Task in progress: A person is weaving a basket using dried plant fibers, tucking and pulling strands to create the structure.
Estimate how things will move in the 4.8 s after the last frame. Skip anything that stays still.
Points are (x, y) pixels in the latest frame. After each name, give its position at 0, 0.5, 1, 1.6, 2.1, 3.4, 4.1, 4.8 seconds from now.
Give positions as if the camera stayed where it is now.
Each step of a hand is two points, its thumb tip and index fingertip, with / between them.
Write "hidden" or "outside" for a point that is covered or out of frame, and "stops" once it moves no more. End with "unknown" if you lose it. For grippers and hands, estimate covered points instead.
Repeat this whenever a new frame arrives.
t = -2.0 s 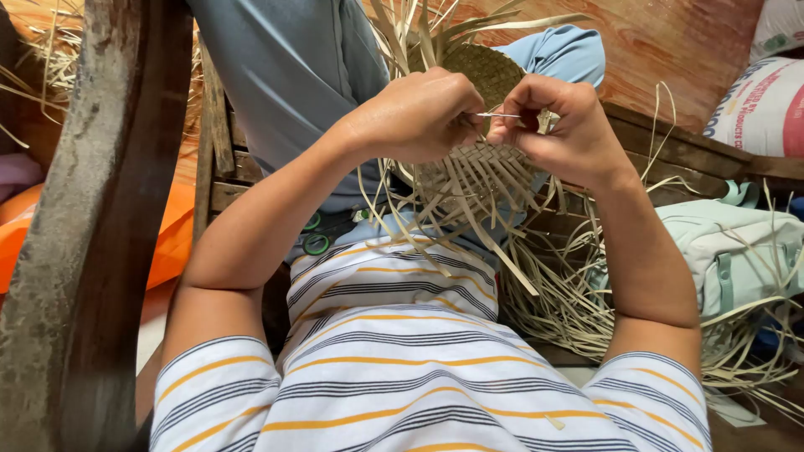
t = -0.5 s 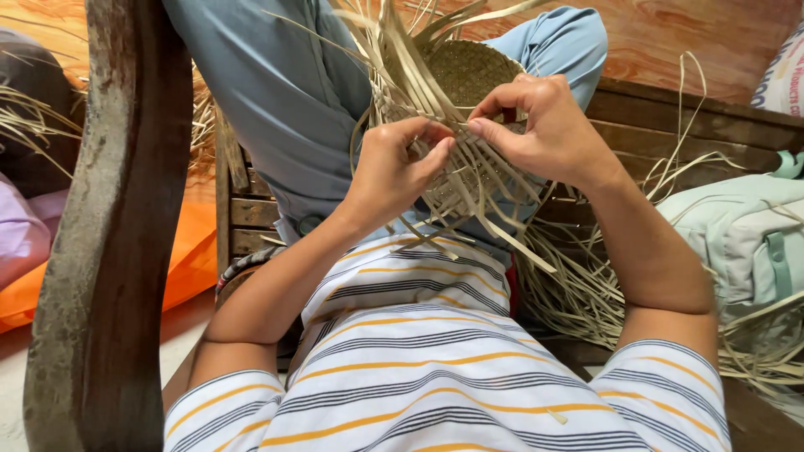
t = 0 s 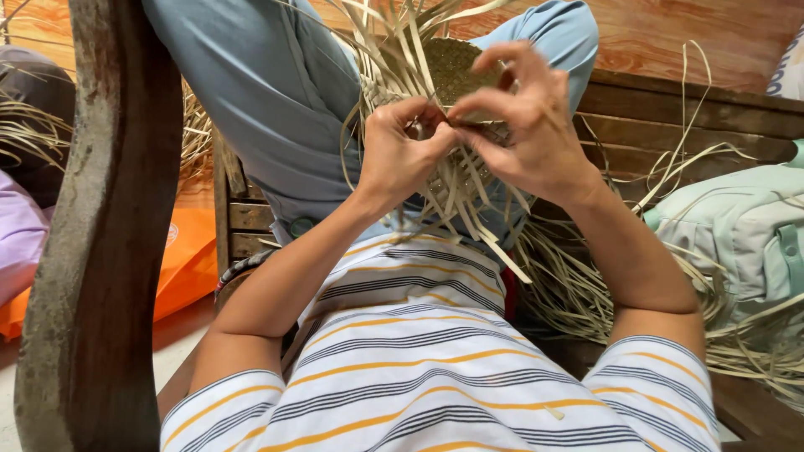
left hand: (453, 128)/(450, 138) (439, 148)/(434, 155) (452, 123)/(452, 134) (434, 132)/(429, 144) (403, 167)/(389, 175) (404, 150)/(404, 152) (420, 143)/(422, 139) (434, 136)/(425, 137)
right hand: (455, 130)/(456, 113) (471, 110)/(473, 87) (471, 117)/(469, 95) (471, 117)/(472, 100) (481, 117)/(486, 102) (440, 129)/(446, 133) (457, 123)/(459, 129) (437, 130)/(440, 107)

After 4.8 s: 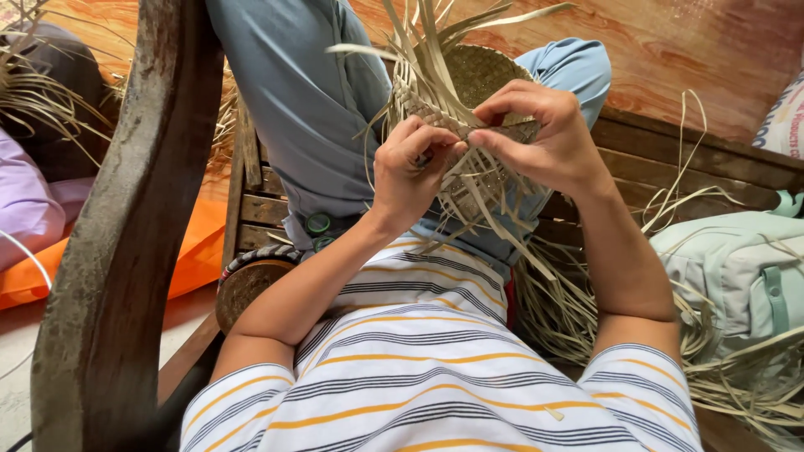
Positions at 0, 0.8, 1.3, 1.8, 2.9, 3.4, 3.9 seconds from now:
left hand: (463, 143)/(455, 144) (456, 141)/(465, 134) stops
right hand: (468, 138)/(473, 118) (492, 139)/(473, 125) (491, 130)/(478, 134) (503, 115)/(512, 117) (504, 118)/(508, 121) stops

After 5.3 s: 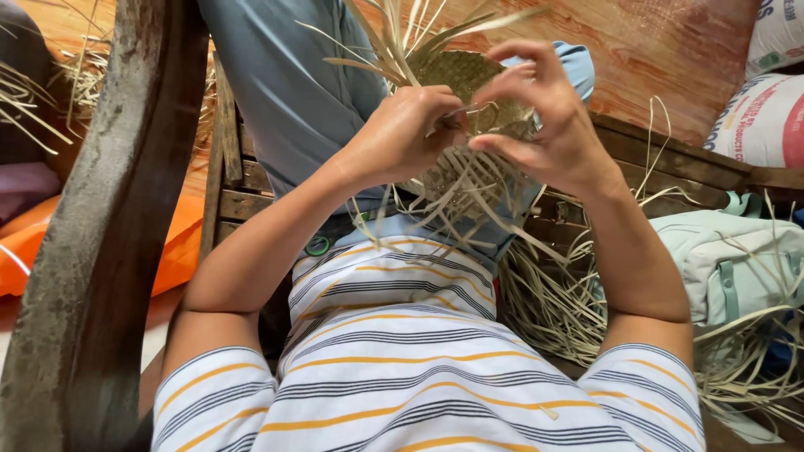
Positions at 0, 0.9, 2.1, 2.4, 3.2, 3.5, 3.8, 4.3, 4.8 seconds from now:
thin pink-handled weaving tool: hidden (377, 107) (335, 150) (353, 161) hidden hidden hidden hidden (358, 180)
left hand: (453, 132)/(460, 138) (467, 131)/(469, 135) (406, 162)/(420, 163) (433, 190)/(439, 189) (419, 173)/(452, 154) (400, 168)/(431, 148) (436, 150)/(443, 149) (450, 131)/(450, 136) (438, 148)/(442, 136)
right hand: (467, 149)/(475, 103) (482, 122)/(480, 64) (474, 123)/(471, 120) (474, 118)/(473, 121) (484, 121)/(479, 104) (485, 122)/(481, 112) (477, 121)/(471, 118) (465, 131)/(472, 99) (475, 111)/(479, 102)

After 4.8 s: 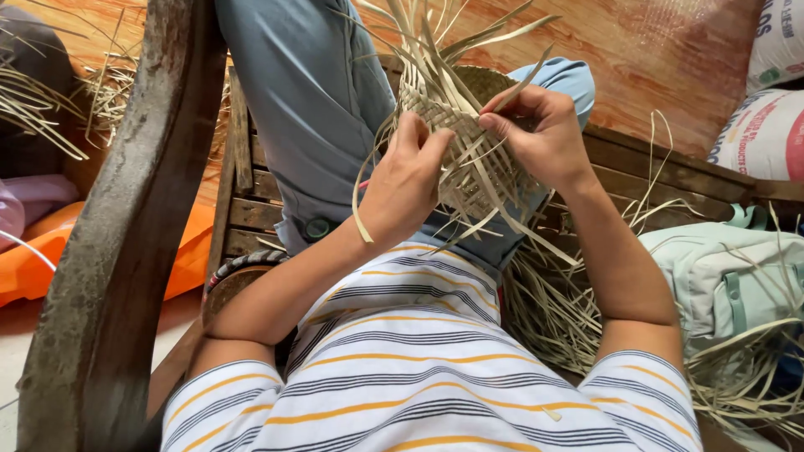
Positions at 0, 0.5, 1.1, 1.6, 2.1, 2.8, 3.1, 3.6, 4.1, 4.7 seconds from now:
partly woven straw basket: (467, 141) (468, 138) (472, 138) (467, 134) (457, 136) (450, 140) (441, 141) (435, 144) (436, 144) (458, 114)
thin pink-handled weaving tool: (366, 185) (365, 192) hidden hidden hidden hidden (363, 167) (340, 119) (397, 99) (475, 73)
left hand: (442, 153)/(447, 142) (460, 153)/(460, 148) (472, 143)/(467, 143) (458, 142)/(464, 137) (458, 141)/(461, 135) (449, 139)/(466, 135) (435, 145)/(454, 140) (448, 114)/(429, 96) (434, 107)/(431, 109) (463, 113)/(443, 119)
right hand: (478, 119)/(482, 111) (485, 119)/(493, 113) (498, 117)/(501, 109) (509, 151)/(486, 87) (496, 123)/(497, 123) (492, 122)/(496, 129) (481, 129)/(483, 134) (468, 117)/(474, 116) (468, 119)/(466, 124) (473, 140)/(485, 122)

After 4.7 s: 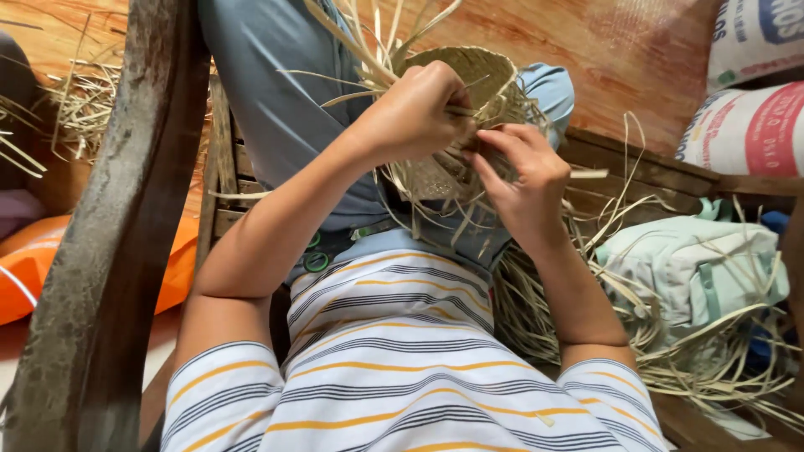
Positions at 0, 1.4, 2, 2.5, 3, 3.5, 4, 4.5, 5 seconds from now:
partly woven straw basket: (455, 126) (479, 133) (481, 140) (471, 155) (481, 149) (487, 165) (491, 159) (488, 158) (473, 166)
thin pink-handled weaving tool: (470, 85) (482, 97) (425, 105) (360, 114) (364, 156) (368, 193) (386, 182) (385, 184) (396, 173)
left hand: (459, 124)/(440, 130) (450, 126)/(449, 119) (468, 135)/(455, 134) (492, 127)/(470, 106) (507, 154)/(498, 158) (463, 166)/(483, 154) (474, 162)/(485, 159) (478, 159)/(484, 160) (468, 154)/(489, 157)
right hand: (470, 151)/(481, 133) (460, 186)/(456, 181) (502, 188)/(502, 180) (498, 140)/(496, 139) (473, 147)/(489, 133) (506, 142)/(515, 126) (509, 142)/(519, 130) (504, 142)/(516, 133) (501, 142)/(510, 135)

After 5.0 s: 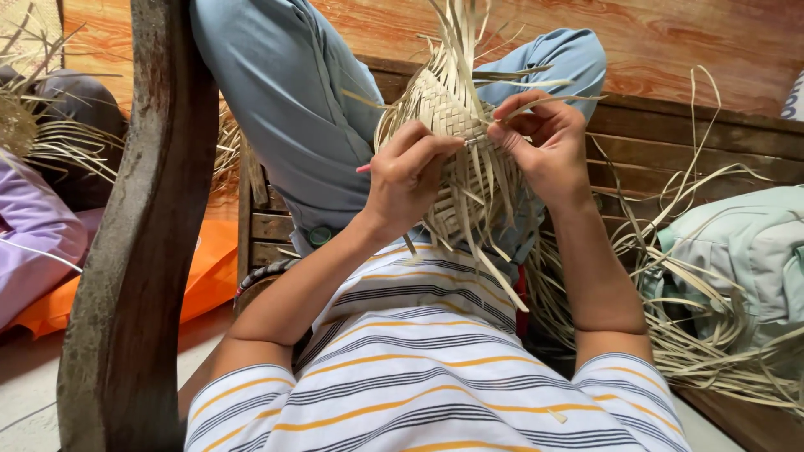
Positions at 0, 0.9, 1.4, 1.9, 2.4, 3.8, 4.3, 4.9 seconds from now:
partly woven straw basket: (455, 153) (436, 146) (446, 151) (432, 145) (437, 151) (430, 143) (435, 154) (428, 159)
thin pink-handled weaving tool: (367, 168) (356, 162) (357, 152) (361, 141) (351, 147) (357, 145) (329, 122) hidden
left hand: (443, 142)/(461, 143) (453, 161)/(453, 177) (468, 159)/(448, 136) (460, 117)/(472, 96) (451, 103)/(441, 106) (415, 147)/(449, 124) (417, 128)/(429, 100) (457, 137)/(447, 134)
right hand: (489, 125)/(498, 116) (490, 123)/(472, 104) (523, 141)/(514, 130) (483, 115)/(478, 111) (505, 113)/(511, 121) (481, 121)/(485, 129) (468, 132)/(477, 133) (470, 137)/(476, 135)

